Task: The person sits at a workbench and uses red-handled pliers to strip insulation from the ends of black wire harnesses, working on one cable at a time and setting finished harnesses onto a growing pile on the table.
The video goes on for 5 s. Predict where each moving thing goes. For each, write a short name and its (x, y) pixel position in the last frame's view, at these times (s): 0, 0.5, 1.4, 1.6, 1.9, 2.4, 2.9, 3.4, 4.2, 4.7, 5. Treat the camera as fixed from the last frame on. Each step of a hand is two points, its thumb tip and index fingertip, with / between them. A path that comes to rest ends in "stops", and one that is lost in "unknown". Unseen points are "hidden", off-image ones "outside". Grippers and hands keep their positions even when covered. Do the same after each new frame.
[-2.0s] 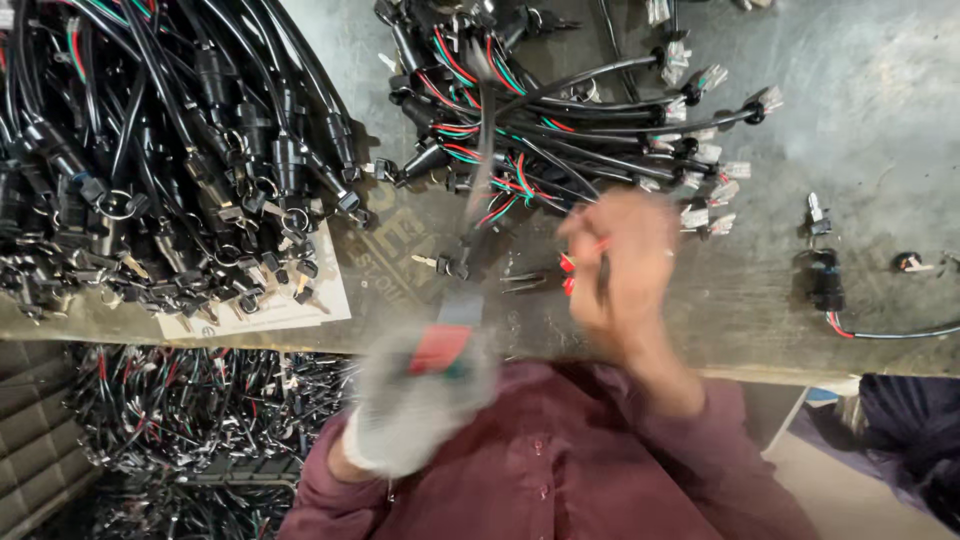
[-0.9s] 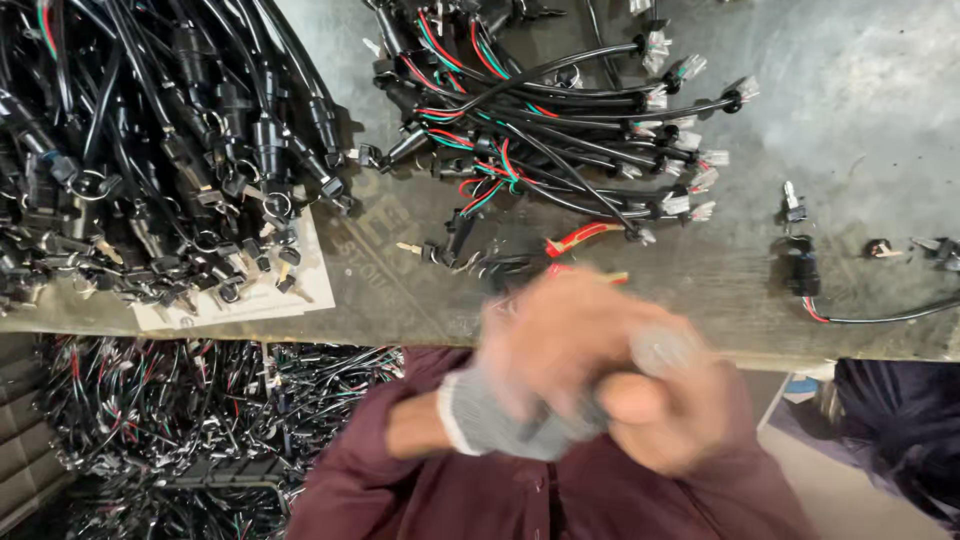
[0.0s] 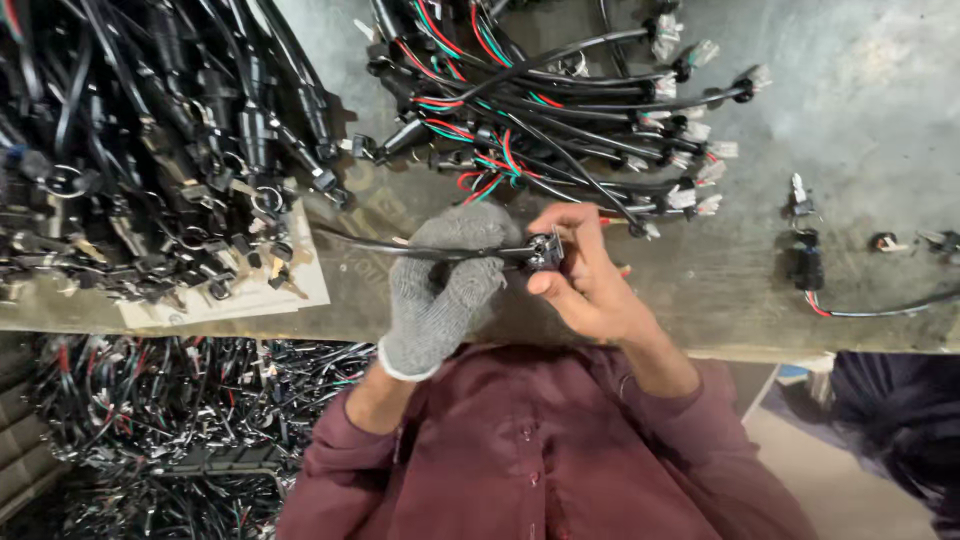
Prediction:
red-handled pliers: (603, 224) (603, 224) (603, 224) (603, 224) (603, 224) (603, 224) (603, 224) (562, 263) (543, 290) (530, 281) (545, 290)
black wire harness with key switch: (405, 251) (359, 199) (394, 169) (363, 180) (432, 143) (421, 251) (401, 150) (477, 133) (597, 191) (557, 171) (583, 178)
left hand: (497, 264)/(484, 225) (523, 288)/(506, 229) (508, 260)/(465, 181) (505, 271)/(472, 197) (538, 289)/(506, 222) (516, 339)/(527, 305) (520, 292)/(530, 260) (484, 263)/(491, 248) (473, 321)/(466, 294) (504, 317)/(482, 249) (495, 314)/(479, 253)
right hand: (528, 281)/(535, 232) (537, 276)/(528, 237) (522, 273)/(525, 233) (527, 267)/(523, 239) (538, 281)/(528, 276) (528, 321)/(486, 282) (529, 275)/(528, 245) (539, 280)/(572, 234) (528, 269)/(524, 252) (520, 287)/(525, 256) (531, 288)/(547, 272)

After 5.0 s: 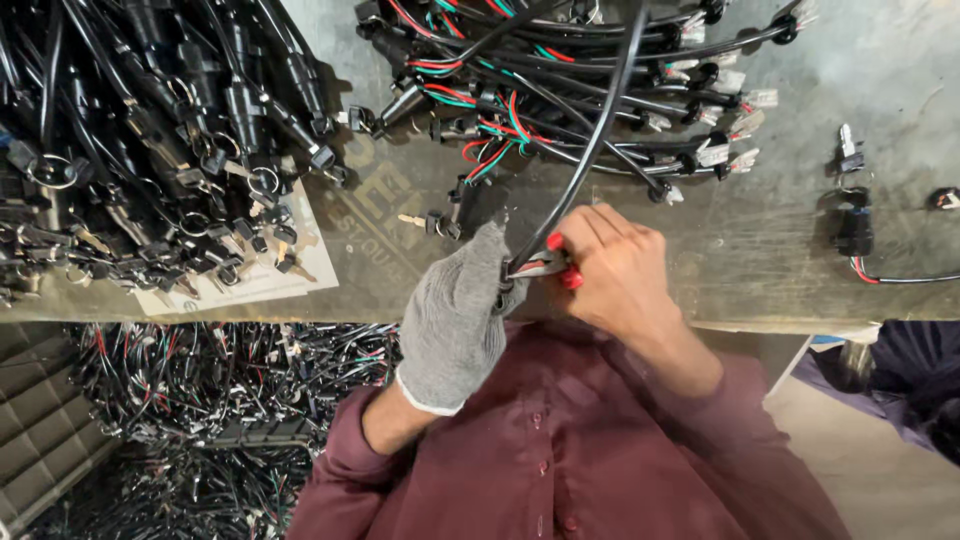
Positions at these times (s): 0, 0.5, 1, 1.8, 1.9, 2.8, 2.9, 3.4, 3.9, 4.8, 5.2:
red-handled pliers: (561, 262) (552, 260) (564, 280) (577, 227) stops
black wire harness with key switch: (600, 135) (604, 124) (638, 189) (133, 107) (75, 57) stops
black wire harness with key switch: (510, 24) (510, 24) (510, 24) (510, 24) (492, 40) (528, 334) (428, 283) (473, 211) (680, 382) (360, 250) (351, 218)
left hand: (508, 289)/(488, 225) (518, 278)/(496, 201) (525, 337)/(537, 246) (303, 193)/(162, 165) (378, 179)/(321, 118) (485, 279)/(491, 248) (413, 269)/(422, 242) (484, 248)/(503, 208) (640, 362)/(669, 307) (510, 260)/(477, 207) (529, 272)/(515, 232)
right hand: (547, 260)/(563, 242) (528, 270)/(550, 244) (525, 286)/(543, 256) (514, 87)/(505, 32) (501, 37)/(502, 22) (520, 334)/(518, 291) (488, 299)/(502, 279) (525, 252)/(525, 253) outside/(803, 343) (536, 246)/(527, 206) (537, 252)/(530, 214)

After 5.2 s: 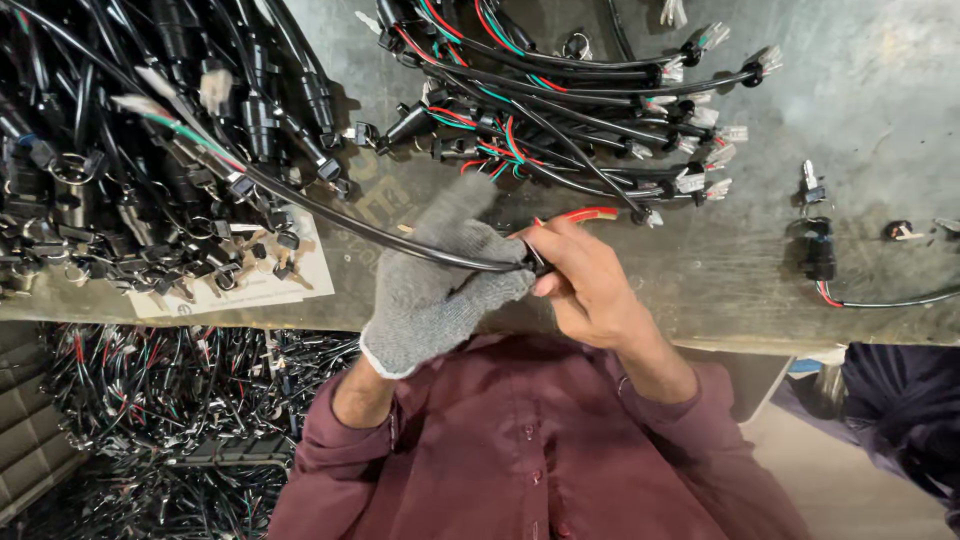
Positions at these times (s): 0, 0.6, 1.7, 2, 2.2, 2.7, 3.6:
red-handled pliers: (576, 219) (576, 219) (545, 235) (586, 231) (555, 246) (548, 258) (540, 279)
black wire harness with key switch: (360, 228) (406, 140) (429, 125) (495, 111) (568, 122) (570, 154) (567, 155)
left hand: (520, 287)/(508, 250) (521, 276)/(472, 191) (463, 236)/(476, 201) (477, 292)/(490, 266) (495, 277)/(503, 237) (487, 310)/(485, 216) (500, 298)/(483, 229)
right hand: (528, 270)/(522, 234) (547, 273)/(520, 275) (510, 282)/(545, 216) (592, 249)/(592, 236) (521, 254)/(522, 234) (517, 264)/(519, 232) (513, 297)/(530, 266)

